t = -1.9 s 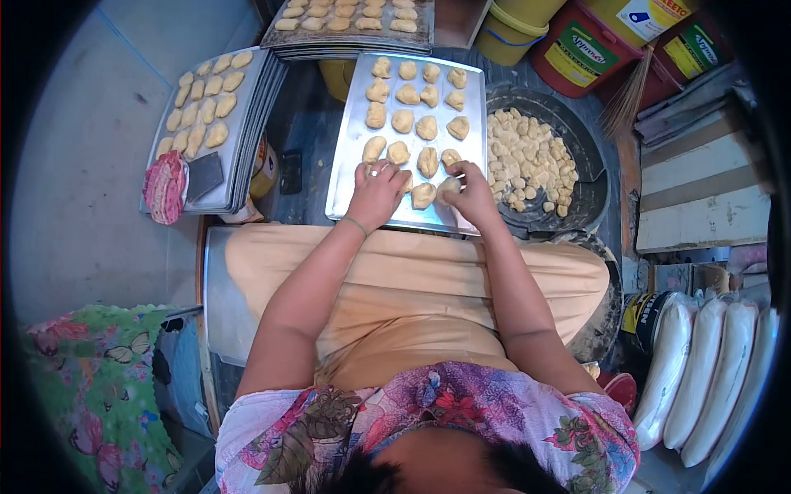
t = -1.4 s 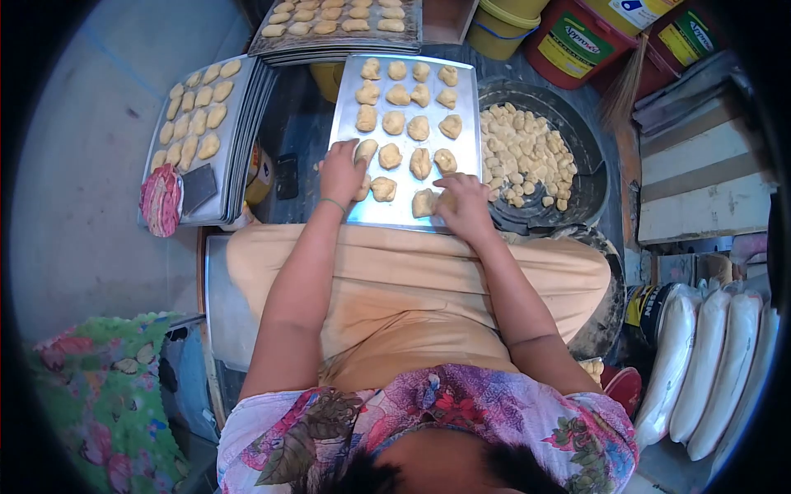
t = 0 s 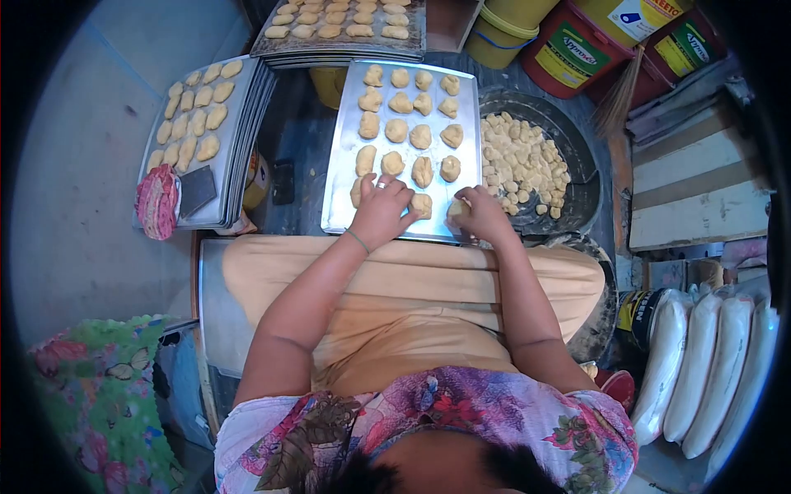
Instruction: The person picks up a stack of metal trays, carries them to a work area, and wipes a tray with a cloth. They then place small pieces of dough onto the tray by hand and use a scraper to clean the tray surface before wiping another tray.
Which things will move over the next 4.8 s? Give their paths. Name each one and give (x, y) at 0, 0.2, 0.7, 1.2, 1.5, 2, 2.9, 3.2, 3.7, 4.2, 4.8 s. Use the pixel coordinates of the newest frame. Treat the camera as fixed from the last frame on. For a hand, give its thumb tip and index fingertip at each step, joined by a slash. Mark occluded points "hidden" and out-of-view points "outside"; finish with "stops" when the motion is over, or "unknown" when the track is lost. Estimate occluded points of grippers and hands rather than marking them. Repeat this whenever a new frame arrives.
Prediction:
left hand: (416, 215)/(411, 198) (420, 220)/(427, 201) (369, 205)/(373, 193) (388, 184)/(392, 176) (377, 170)/(375, 154) (362, 163)/(355, 150) (413, 219)/(419, 201) (406, 210)/(406, 193) (391, 194)/(387, 176) (363, 184)/(358, 167) (215, 333)/(212, 330)
right hand: (455, 213)/(461, 194) (449, 213)/(454, 196) (421, 222)/(422, 198) (424, 186)/(427, 162) (443, 181)/(451, 155) (451, 179)/(463, 158) (459, 195)/(465, 186) (455, 145)/(465, 125) (432, 144)/(438, 118) (418, 138)/(424, 118) (250, 338)/(220, 324)

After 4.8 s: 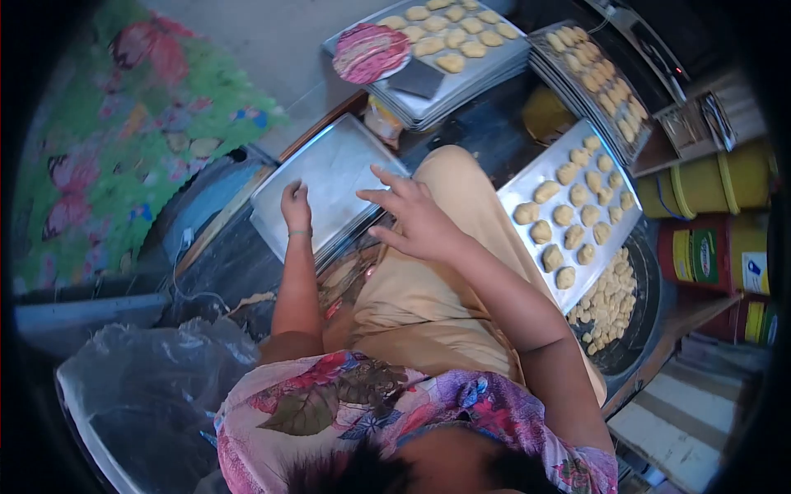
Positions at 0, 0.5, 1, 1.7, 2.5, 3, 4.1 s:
empty metal baking tray: (331, 183) (327, 185) (336, 178) (299, 169) (410, 220) (409, 209) (402, 224)
pink patterned cloth: (371, 53) (371, 53) (371, 53) (371, 53) (373, 50) (364, 31) (335, 172)
left hand: (304, 188)/(302, 183) (301, 251)/(296, 258) (309, 234)/(306, 248) (282, 186)/(285, 185) (371, 79)/(365, 71) (341, 35)/(338, 36) (342, 171)/(332, 154)
right hand: (382, 227)/(371, 191) (364, 235)/(355, 213) (365, 230)/(358, 209) (356, 220)/(357, 183) (472, 212)/(460, 201) (464, 210)/(452, 206) (460, 220)/(445, 218)

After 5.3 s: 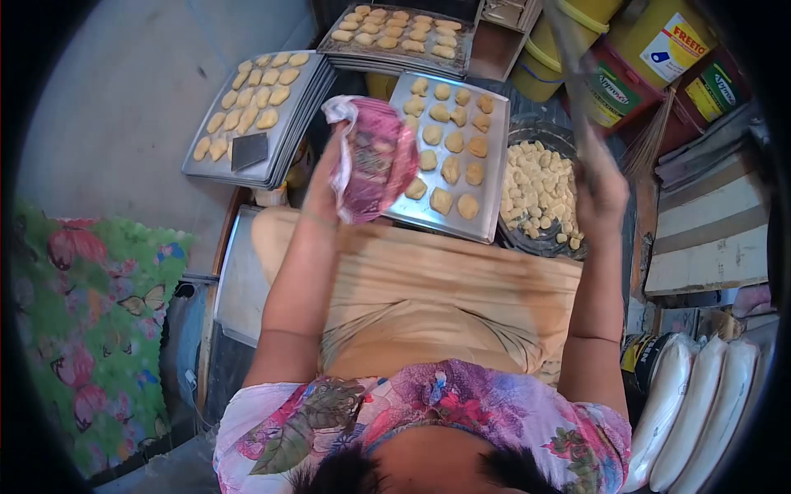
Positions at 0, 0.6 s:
empty metal baking tray: (581, 105) (485, 152)
pink patterned cloth: (373, 158) (397, 177)
left hand: (338, 123)/(378, 121) (407, 172)/(417, 159)
right hand: (577, 172)/(577, 141) (540, 208)/(563, 172)

